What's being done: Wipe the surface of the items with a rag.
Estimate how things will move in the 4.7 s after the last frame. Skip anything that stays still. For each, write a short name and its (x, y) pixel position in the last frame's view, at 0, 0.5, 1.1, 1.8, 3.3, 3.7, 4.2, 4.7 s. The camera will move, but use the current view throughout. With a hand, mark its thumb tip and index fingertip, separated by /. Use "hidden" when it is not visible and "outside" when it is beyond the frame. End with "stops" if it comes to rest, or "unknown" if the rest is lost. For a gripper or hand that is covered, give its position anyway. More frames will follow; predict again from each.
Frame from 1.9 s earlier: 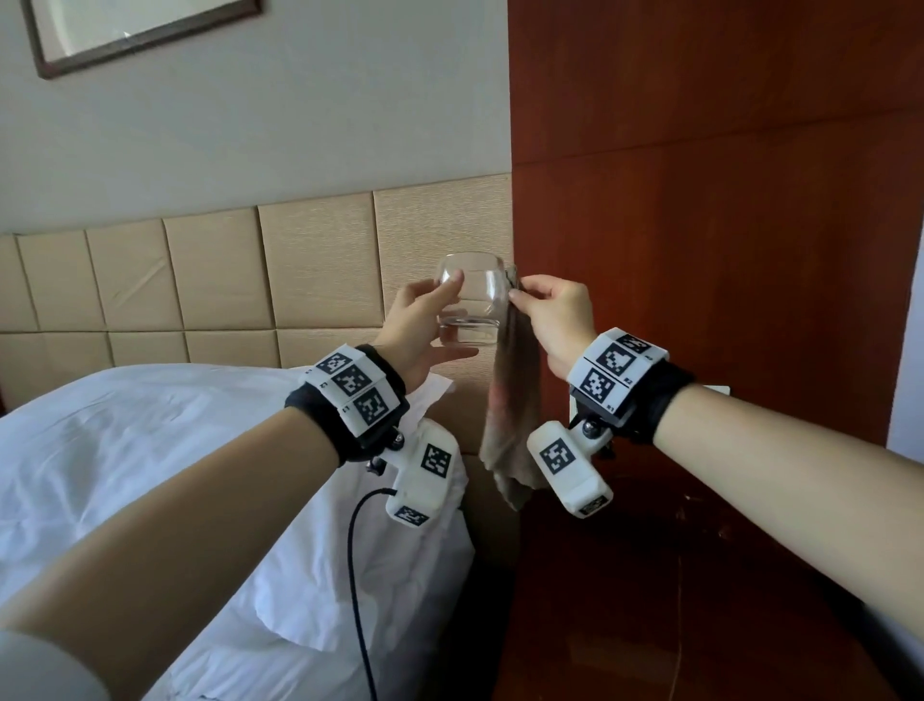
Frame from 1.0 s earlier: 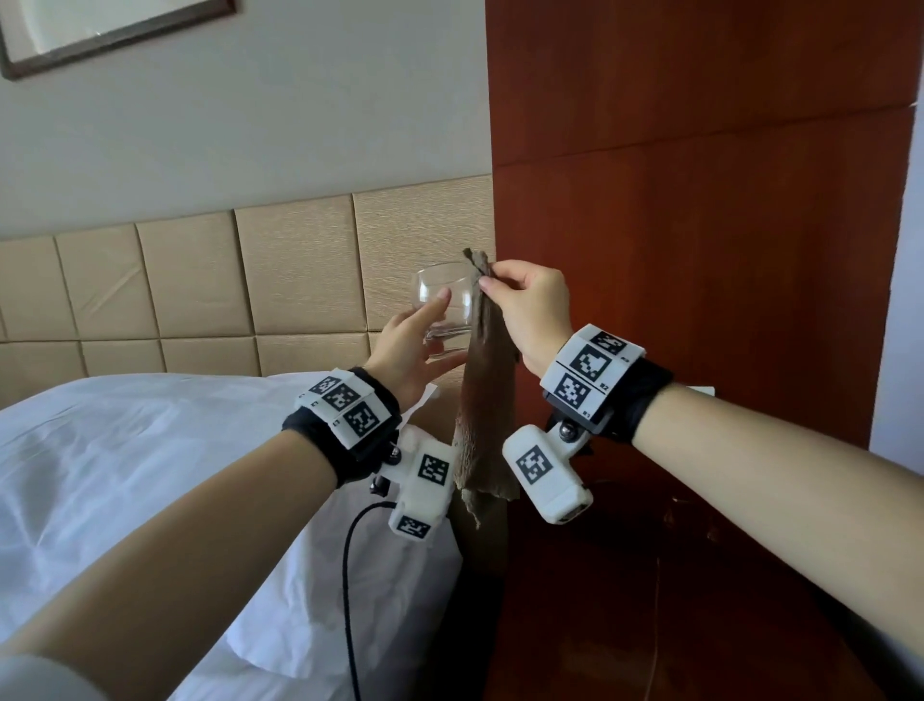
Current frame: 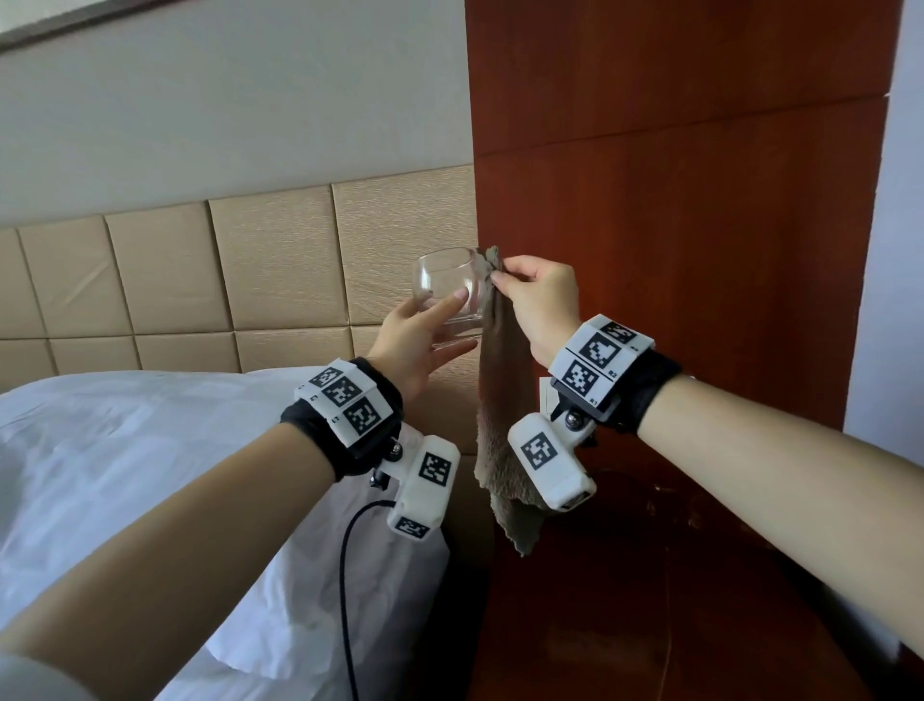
clear drinking glass: (449, 292) (451, 286) (469, 294) (467, 303) (577, 349) (621, 411) (625, 488) (607, 531)
brown rag: (505, 393) (504, 386) (516, 391) (513, 396) (671, 463) (726, 564) (740, 647) (721, 648)
left hand: (466, 292)/(462, 298) (445, 279)/(439, 292) (465, 277)/(474, 297) (472, 288)/(473, 300) (587, 340)/(568, 345) (622, 405)/(602, 405) (628, 489)/(610, 478) (615, 553)/(594, 521)
right hand: (490, 270)/(493, 261) (495, 269)/(496, 258) (505, 278)/(506, 270) (510, 282)/(508, 270) (646, 363)/(645, 350) (700, 484)/(697, 472) (712, 542)/(720, 540) (589, 515)/(605, 498)

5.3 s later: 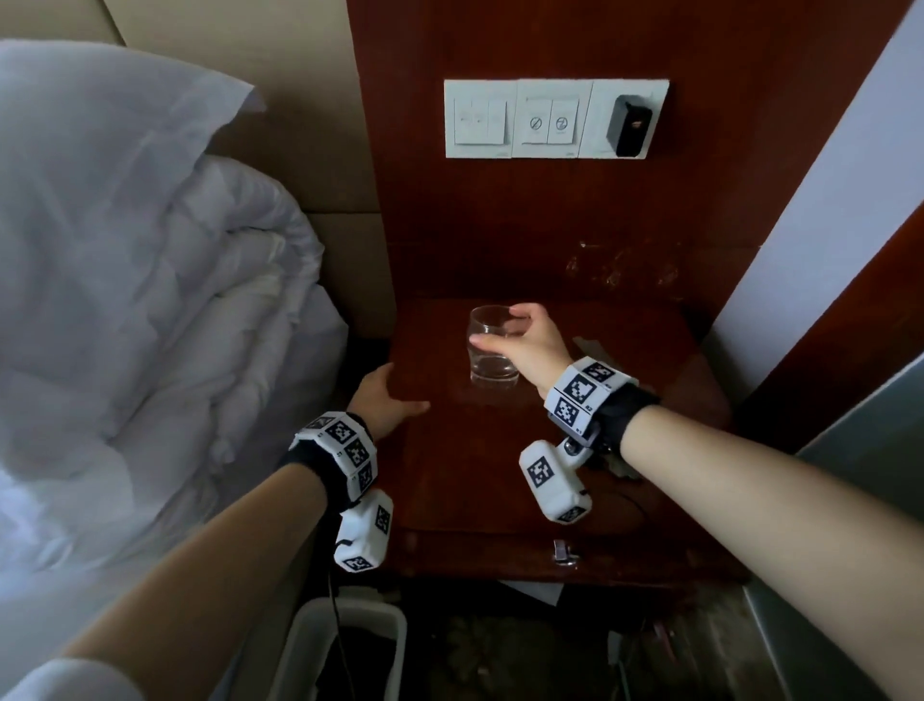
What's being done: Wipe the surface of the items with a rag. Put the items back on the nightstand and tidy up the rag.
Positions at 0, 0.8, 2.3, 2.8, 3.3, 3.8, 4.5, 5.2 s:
clear drinking glass: (494, 345) (441, 309) stops
left hand: (431, 404)/(403, 366) (431, 438)/(406, 377) (31, 16)/(32, 29) unknown
right hand: (472, 338)/(507, 310) (423, 305)/(458, 278) outside outside outside outside outside outside

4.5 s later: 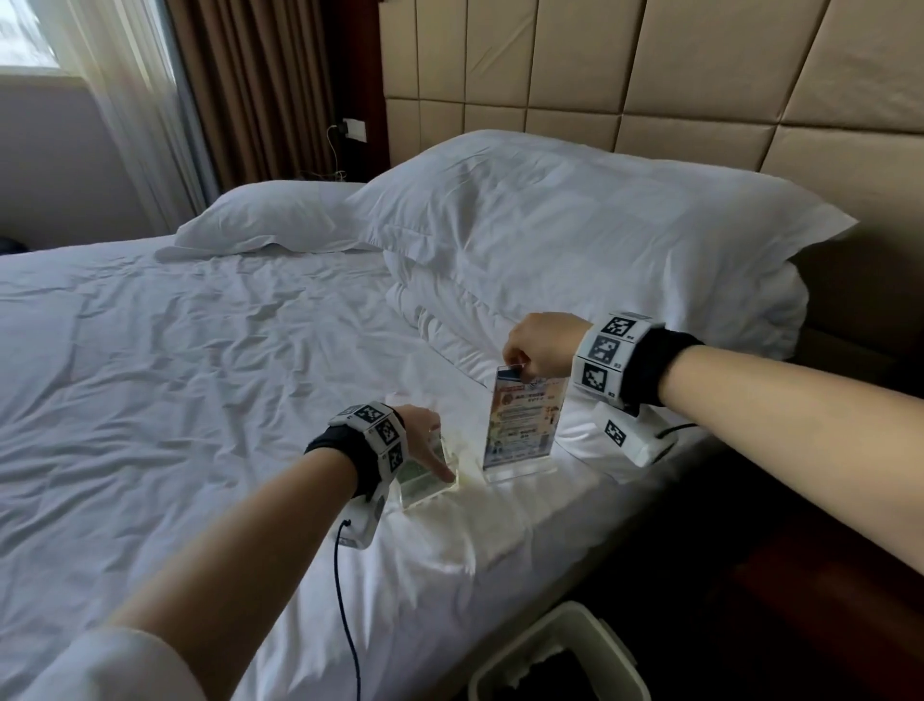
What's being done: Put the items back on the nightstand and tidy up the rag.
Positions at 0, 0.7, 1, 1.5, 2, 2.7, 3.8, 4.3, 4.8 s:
small clear holder with green cards: (426, 474) (479, 324) (641, 236) outside outside outside outside outside outside
acrylic sign stand with printed notice: (523, 423) (618, 402) (788, 376) outside outside outside outside outside outside
left hand: (449, 473)/(433, 432) (488, 330)/(494, 295) (652, 246)/(671, 198) outside outside outside outside outside outside
right hand: (523, 370)/(512, 369) (605, 336)/(609, 332) (784, 286)/(795, 284) outside outside outside outside outside outside

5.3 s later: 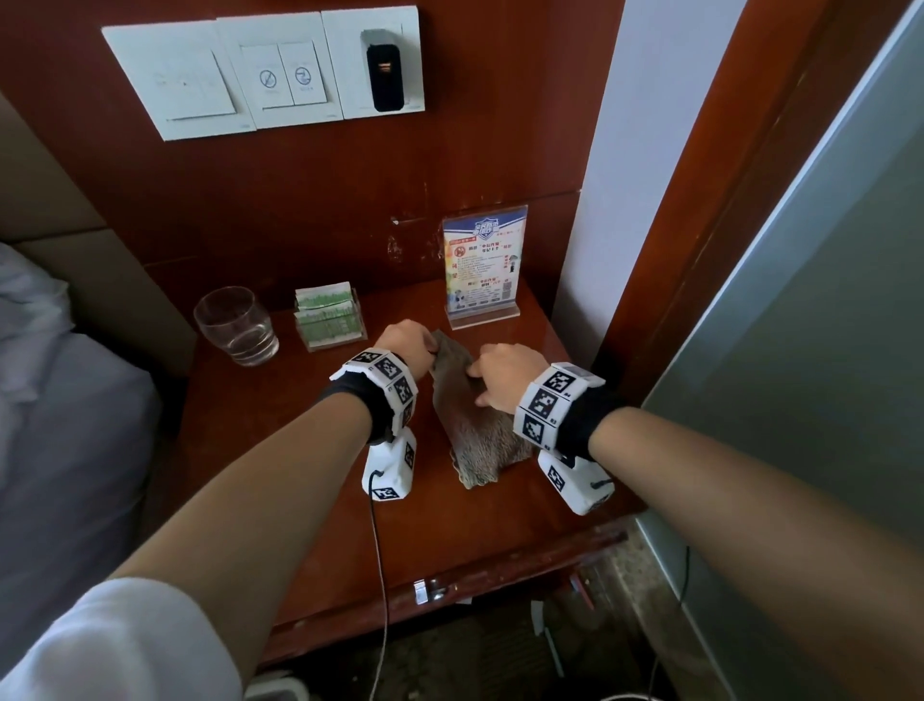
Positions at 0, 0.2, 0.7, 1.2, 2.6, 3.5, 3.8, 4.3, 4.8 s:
brown rag: (471, 415) (472, 418) (467, 432) (279, 313) (56, 101) (208, 272) (270, 354) (265, 299) (326, 479)
left hand: (422, 354)/(433, 350) (430, 364)/(439, 356) (398, 360)/(413, 354) (269, 246)/(266, 224) (26, 220)/(30, 200) outside/(3, 168) (61, 252)/(73, 274) (117, 273)/(124, 278) (237, 524)/(229, 529)
right hand: (473, 400)/(471, 376) (474, 399)/(470, 375) (460, 407)/(453, 378) (320, 228)/(318, 218) outside (375, 77)/(378, 73) (402, 169)/(409, 179) (412, 202)/(406, 205) (465, 456)/(460, 454)

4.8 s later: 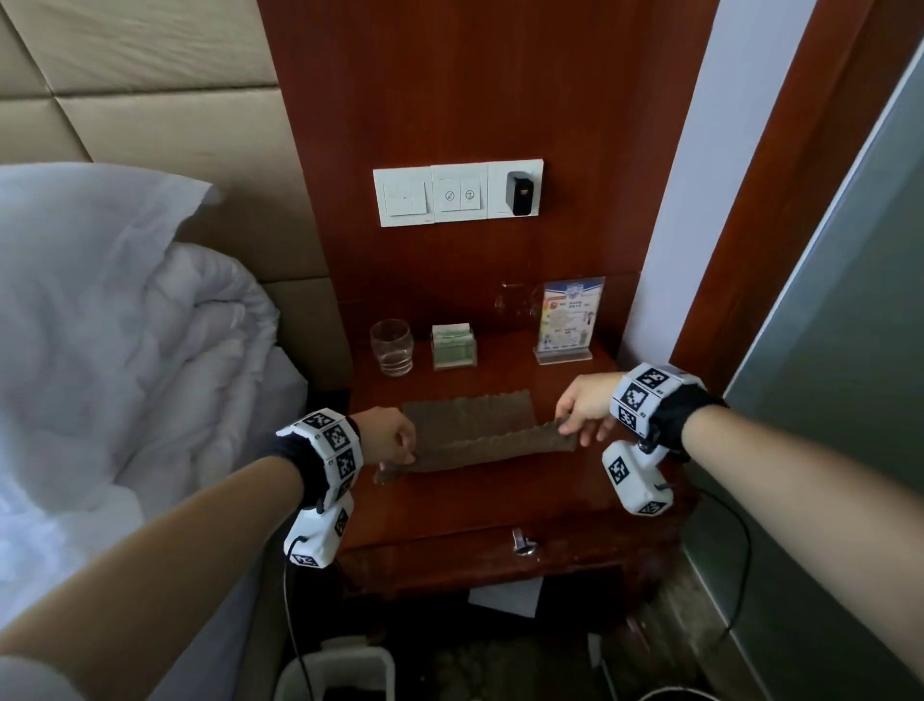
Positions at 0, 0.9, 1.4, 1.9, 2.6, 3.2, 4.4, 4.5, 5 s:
brown rag: (474, 432) (478, 441) (478, 441) (472, 442) (464, 445) (436, 445) (428, 449) (429, 448) (419, 446)
left hand: (412, 457)/(406, 460) (416, 409)/(415, 410) (428, 446)/(428, 432) (412, 466)/(424, 433) (408, 469)/(419, 438) (364, 507)/(368, 454) (363, 519)/(369, 452) stops
right hand: (562, 433)/(561, 428) (548, 413)/(549, 415) (545, 423)/(562, 431) (530, 459)/(552, 453) (524, 444)/(526, 441) (464, 421)/(470, 422) (460, 421)/(472, 425) (449, 431)/(467, 434) (430, 431)/(434, 415)

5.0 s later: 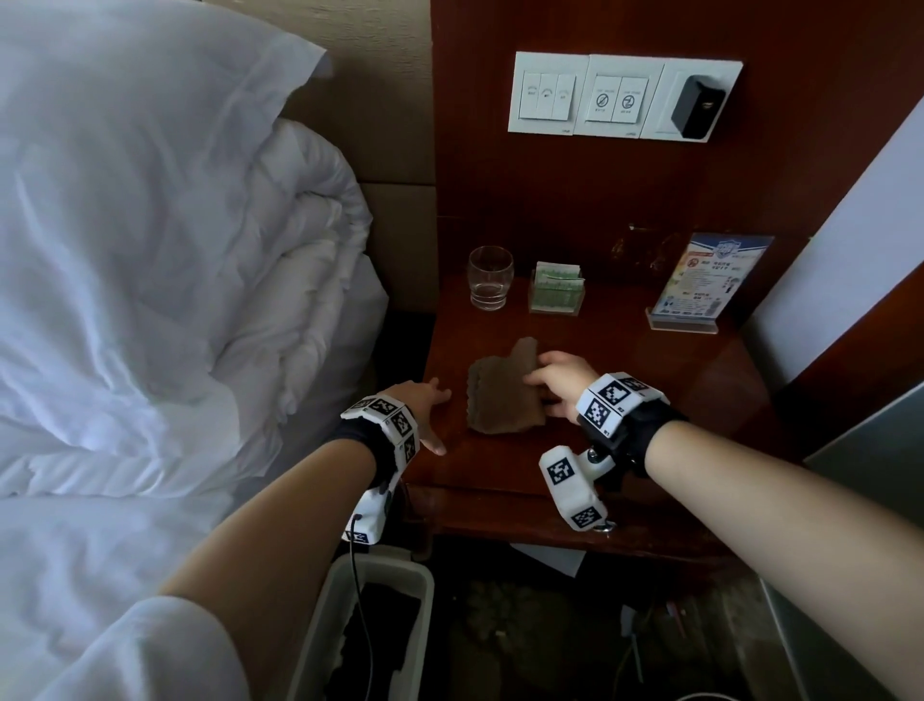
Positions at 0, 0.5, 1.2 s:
brown rag: (505, 392) (425, 352) (359, 543)
left hand: (443, 452)/(450, 386) (390, 340)/(424, 362) (325, 550)/(333, 545)
right hand: (523, 380)/(526, 361) (442, 330)/(428, 316) (390, 519)/(384, 514)

